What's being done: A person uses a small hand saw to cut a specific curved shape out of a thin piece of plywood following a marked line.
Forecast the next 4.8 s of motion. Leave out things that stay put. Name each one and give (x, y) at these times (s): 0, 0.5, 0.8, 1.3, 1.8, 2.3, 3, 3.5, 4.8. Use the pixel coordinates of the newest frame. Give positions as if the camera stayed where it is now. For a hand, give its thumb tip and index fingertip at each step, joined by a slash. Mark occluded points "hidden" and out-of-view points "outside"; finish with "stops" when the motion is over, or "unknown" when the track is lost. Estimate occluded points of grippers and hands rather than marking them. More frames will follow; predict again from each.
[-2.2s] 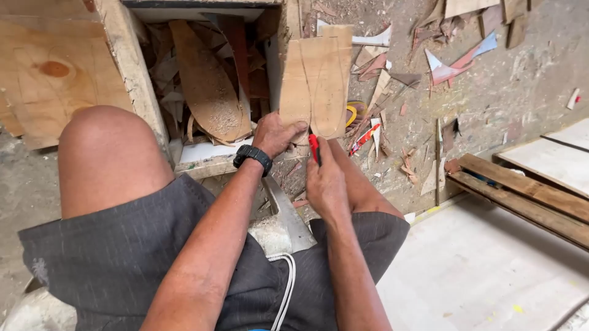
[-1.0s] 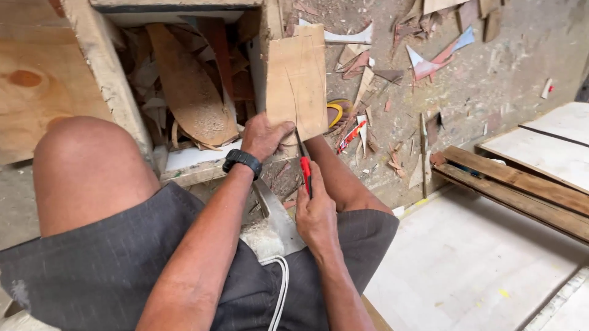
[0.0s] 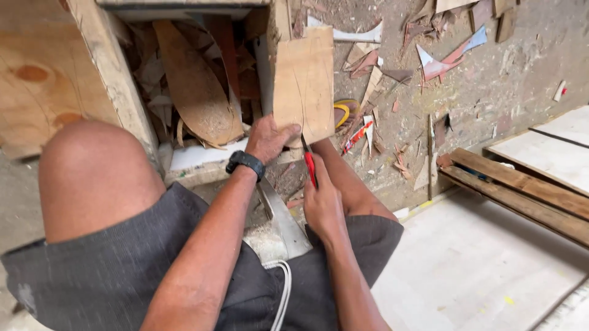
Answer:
small hand saw with red and black handle: (309, 162) (308, 149) (312, 181) (305, 158) (309, 160) (306, 154) (341, 216) (421, 309) hidden
thin plywood piece with marked curved shape: (299, 87) (299, 87) (294, 84) (296, 85) (301, 86) (299, 86) (346, 76) (358, 97) (377, 268)
left hand: (302, 128)/(290, 126) (300, 126)/(285, 126) (290, 126)/(276, 128) (298, 126)/(286, 125) (300, 128)/(287, 126) (301, 129)/(288, 129) (316, 122)/(313, 107) (326, 174)/(312, 160) outside/(343, 290)
right hand: (305, 180)/(309, 151) (302, 170)/(310, 140) (310, 211)/(318, 178) (296, 181)/(305, 146) (297, 179)/(307, 145) (300, 170)/(311, 142) (337, 258)/(351, 210) outside/(424, 303) (332, 326)/(336, 314)

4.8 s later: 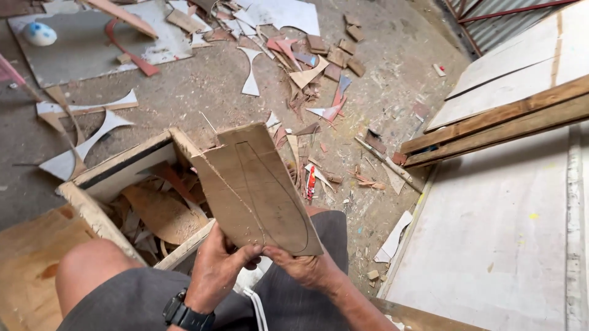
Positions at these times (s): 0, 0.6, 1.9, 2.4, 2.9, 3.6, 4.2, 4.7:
small hand saw with red and black handle: hidden (275, 207) (255, 221) (274, 212) (272, 227) (261, 216) (274, 230) (279, 184)
thin plywood piece with marked curved shape: (250, 195) (236, 205) (152, 240) (156, 240) (174, 234) (217, 210) (243, 218) (223, 199)
plywood offcut with concave edge: hidden (237, 216) (286, 184) (305, 181) (265, 193) (248, 188) stops
left hand: (262, 246)/(248, 225) (258, 245)/(251, 243) (179, 248)/(181, 248) (186, 242)/(186, 243) (199, 237)/(199, 244) (243, 213)/(238, 219) (252, 231)/(244, 196) (234, 211)/(217, 198)
right hand: (268, 262)/(262, 249) (266, 256)/(273, 253) (274, 223)/(262, 234) (289, 211)/(280, 225) (263, 201)/(260, 221) (258, 202)/(255, 214) (258, 213)/(263, 220) (285, 205)/(284, 183)

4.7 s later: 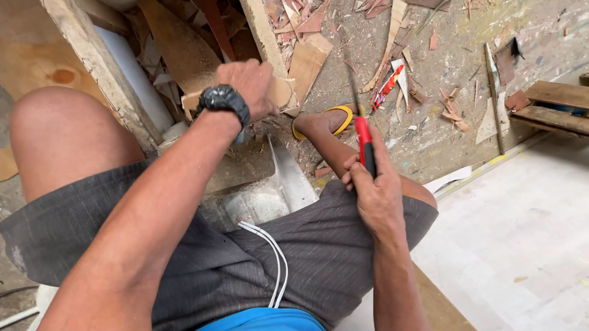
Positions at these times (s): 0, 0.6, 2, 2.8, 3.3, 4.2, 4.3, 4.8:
small hand saw with red and black handle: (362, 124) (309, 116) (308, 121) (296, 99) (301, 104) (316, 136) (315, 138) (301, 112)
thin plywood piece with marked curved shape: (269, 92) (262, 76) (260, 83) (258, 83) (258, 82) (257, 88) stops
left hand: (279, 118)/(261, 87) (279, 103)/(244, 75) (288, 89)/(251, 70) (288, 87)/(251, 73) (287, 88)/(255, 68) (287, 94)/(253, 77) stops
right hand: (356, 163)/(371, 124) (312, 149)/(318, 115) (311, 148)/(314, 115) (299, 122)/(299, 92) (306, 130)/(304, 98) (323, 170)/(327, 137) (322, 172)/(327, 139) (305, 138)/(307, 110)

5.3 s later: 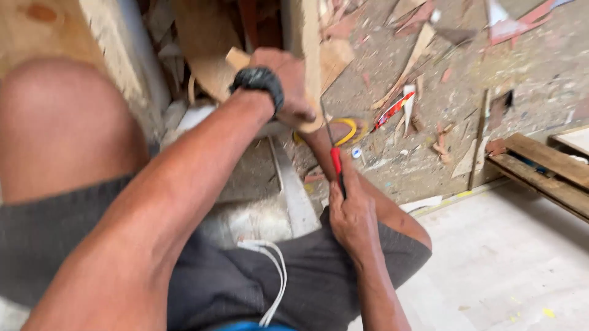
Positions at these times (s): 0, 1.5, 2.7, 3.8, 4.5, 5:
small hand saw with red and black handle: (334, 152) (331, 122) (343, 158) (342, 164) (337, 156) (337, 135)
left hand: (318, 120)/(294, 88) (329, 112)/(288, 90) (328, 118)/(287, 95) (329, 118)/(288, 94) (327, 115)/(291, 95) (332, 120)/(295, 93)
right hand: (334, 185)/(343, 151) (332, 147)/(337, 113) (343, 193)/(355, 158) (343, 197)/(352, 164) (337, 189)/(346, 154) (337, 165)/(346, 131)

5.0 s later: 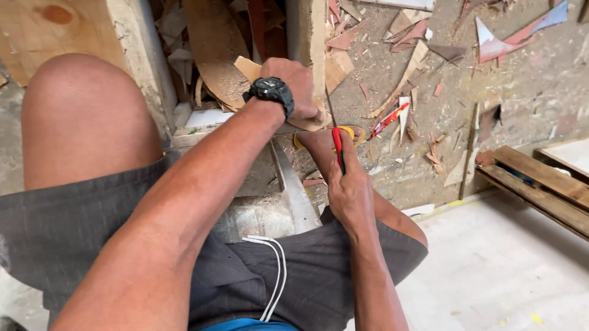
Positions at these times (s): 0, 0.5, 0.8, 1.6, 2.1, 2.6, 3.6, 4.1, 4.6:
small hand saw with red and black handle: (336, 135) (339, 164) (326, 130) (326, 126) (327, 128) (332, 147) (329, 131) (331, 130) (328, 121)
thin plywood piece with marked curved shape: (292, 99) (287, 100) (285, 103) (283, 101) (283, 103) (281, 104) (284, 99) (283, 99) (282, 87)
left hand: (331, 122)/(295, 97) (328, 121)/(291, 100) (317, 118)/(294, 100) (318, 118)/(293, 100) (314, 116)/(294, 100) (320, 116)/(294, 101) (318, 113)/(292, 97) (317, 115)/(291, 98) (323, 110)/(291, 88)
right hand: (336, 163)/(344, 131) (338, 195)/(349, 163) (326, 154)/(331, 123) (320, 144)/(325, 117) (325, 156)/(330, 122) (330, 175)/(337, 137) (327, 160)/(333, 125) (326, 152)/(329, 118) (324, 144)/(333, 111)

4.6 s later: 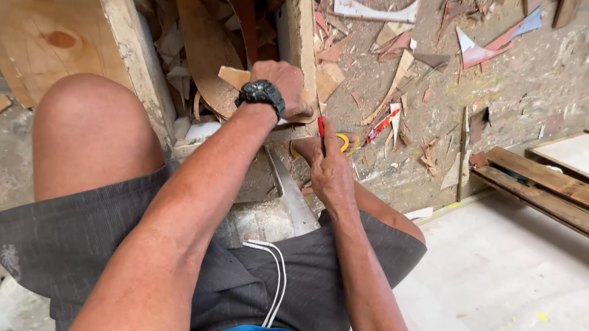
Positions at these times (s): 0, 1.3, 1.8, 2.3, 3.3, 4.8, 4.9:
small hand saw with red and black handle: (321, 126) (333, 147) (327, 127) (334, 152) (326, 129) (338, 146) (344, 143)
thin plywood piece with marked curved shape: (277, 97) (278, 98) (280, 99) (277, 101) (277, 104) (282, 106) (275, 108)
left hand: (316, 117)/(285, 97) (315, 111)/(287, 100) (316, 110)/(284, 103) (310, 113)/(292, 101) (310, 114)/(292, 104) (317, 116)/(300, 105) (314, 115)/(291, 107)
right hand: (317, 148)/(325, 117) (335, 177)/(341, 145) (330, 153)/(328, 122) (341, 185)/(341, 153) (328, 152)/(328, 122) (335, 170)/(342, 140) (342, 168)/(349, 139)

